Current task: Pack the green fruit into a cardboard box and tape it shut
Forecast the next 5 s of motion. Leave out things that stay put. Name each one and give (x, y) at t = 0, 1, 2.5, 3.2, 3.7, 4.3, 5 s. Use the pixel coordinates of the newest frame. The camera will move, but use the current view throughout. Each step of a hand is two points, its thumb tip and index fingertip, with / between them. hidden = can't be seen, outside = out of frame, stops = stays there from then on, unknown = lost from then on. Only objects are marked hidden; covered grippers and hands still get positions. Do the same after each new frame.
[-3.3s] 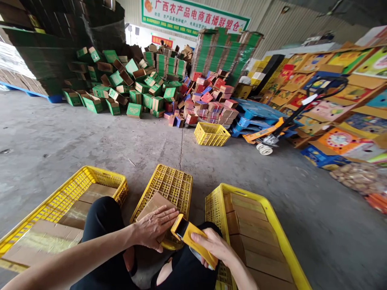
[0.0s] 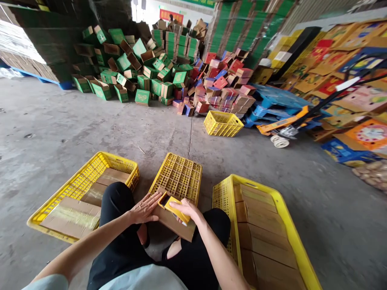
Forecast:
small brown cardboard box: (173, 215) (174, 215) (165, 208) (165, 208) (165, 207) (165, 199) (166, 200)
yellow tape dispenser: (174, 208) (183, 215) (180, 213) (186, 219) (192, 227) (186, 224) (192, 236)
left hand: (159, 220)/(163, 197) (166, 233)/(171, 203) (161, 223)/(168, 197) (166, 229)/(176, 204) (166, 227)/(174, 203) (164, 224)/(176, 200) (166, 227)/(178, 205)
right hand: (170, 203)/(176, 212) (180, 210)/(185, 218) (177, 207)/(180, 217) (184, 213)/(186, 223) (191, 221)/(196, 234) (183, 215)/(185, 228) (189, 227)/(192, 244)

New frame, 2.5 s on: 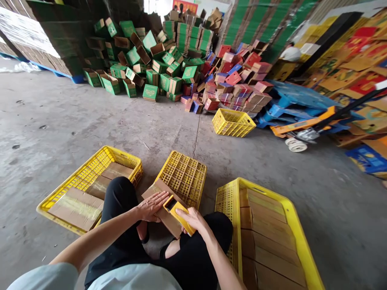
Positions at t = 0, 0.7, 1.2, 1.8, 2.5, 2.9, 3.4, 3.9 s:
small brown cardboard box: (166, 208) (165, 208) (166, 207) (166, 199) (167, 200) (167, 199) (164, 193) (165, 195)
yellow tape dispenser: (180, 215) (186, 222) (192, 231) (185, 227) (190, 240) (188, 240) (182, 232) (185, 243)
left hand: (161, 223)/(169, 197) (165, 230)/(177, 205) (165, 227)/(175, 204) (163, 224)/(177, 201) (165, 227)/(178, 206) (168, 229)/(180, 213) (164, 228)/(178, 210) (165, 233)/(181, 216)
right hand: (177, 208)/(179, 220) (184, 216)/(186, 226) (191, 225)/(195, 239) (183, 218)/(185, 231) (188, 231)/(190, 249) (186, 229)/(186, 246) (181, 227)/(180, 242) (184, 234)/(182, 250)

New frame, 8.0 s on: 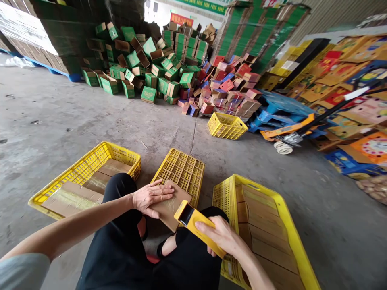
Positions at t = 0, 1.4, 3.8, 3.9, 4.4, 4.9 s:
small brown cardboard box: (169, 205) (178, 204) (166, 206) (170, 209) (168, 217) (174, 211)
yellow tape dispenser: (198, 227) (207, 237) hidden (194, 232) (172, 219) (179, 207)
left hand: (159, 221)/(174, 197) (173, 239)/(193, 208) (161, 179)/(163, 191) (160, 181)/(164, 192) (153, 183)/(156, 188) (161, 222)/(166, 195)
right hand: (193, 221)/(201, 234) (205, 229)/(208, 240) unknown

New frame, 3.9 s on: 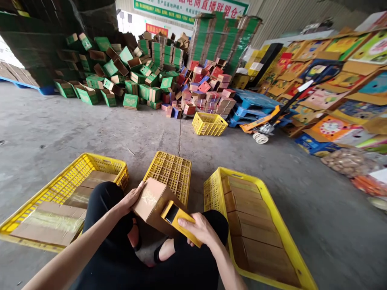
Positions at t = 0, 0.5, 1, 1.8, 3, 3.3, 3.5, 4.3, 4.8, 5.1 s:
small brown cardboard box: (158, 207) (158, 215) (163, 209) (164, 208) (164, 205) (163, 204) (162, 204) (161, 199) stops
yellow tape dispenser: (181, 223) (160, 215) (166, 203) (173, 208) (177, 210) (177, 211) (177, 211) (177, 212) (181, 217) (182, 217)
left hand: (146, 181)/(152, 192) (139, 184)/(144, 189) (151, 222)/(154, 194) (154, 219)/(158, 192) (154, 213)/(162, 191) (158, 219)/(167, 195) (159, 217)/(168, 194) (159, 216)/(169, 194) (161, 216)/(169, 194) (165, 223)/(173, 201)
right hand: (178, 219)/(184, 228) (157, 210)/(163, 220) (162, 199)/(168, 208) (170, 202)/(173, 213) (174, 203)/(178, 215) (173, 204)/(177, 215) (175, 204)/(178, 215) (174, 203)/(177, 215) (179, 209)/(183, 221) (179, 209)/(182, 221)

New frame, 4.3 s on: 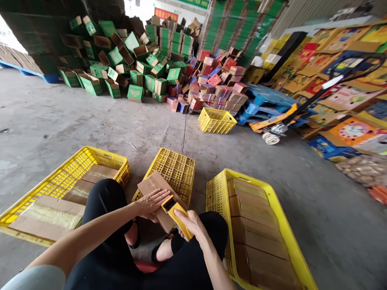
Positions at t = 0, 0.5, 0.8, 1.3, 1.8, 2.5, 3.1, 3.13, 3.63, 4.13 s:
small brown cardboard box: (161, 201) (161, 199) (162, 200) (157, 193) (156, 192) (157, 192) stops
yellow tape dispenser: (178, 217) (183, 223) (183, 223) (174, 217) (180, 223) (180, 227) (188, 238) (186, 239) (188, 242) (192, 246)
left hand: (159, 218)/(170, 196) (160, 219)/(170, 196) (164, 226)/(174, 204) (157, 220)/(168, 197) (157, 222)/(169, 199) (163, 228)/(173, 204) (163, 227)/(174, 205) (163, 227)/(174, 205) (166, 233)/(179, 213) (166, 236)/(179, 214)
right hand: (176, 207)/(178, 220) (180, 214)/(183, 228) (180, 214)/(183, 227) (172, 208)/(173, 220) (177, 215)/(180, 229) (179, 218)/(180, 231) (186, 228)/(188, 244) (185, 229)/(188, 245) (187, 232)/(188, 247) (188, 233)/(191, 252)

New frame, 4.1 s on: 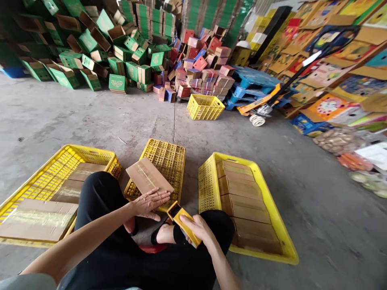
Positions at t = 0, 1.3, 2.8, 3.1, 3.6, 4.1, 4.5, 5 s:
small brown cardboard box: (149, 182) hidden (150, 190) (150, 188) (153, 183) stops
yellow tape dispenser: (184, 223) (186, 210) (176, 200) (174, 198) (179, 201) (182, 204) (184, 206) (189, 212)
right hand: (181, 213)/(184, 229) (178, 209)/(196, 220) (171, 192)/(179, 206) (169, 190)/(178, 203) (172, 192)/(180, 204) (177, 194)/(184, 205) (181, 197)/(188, 207) (185, 202)/(191, 211)

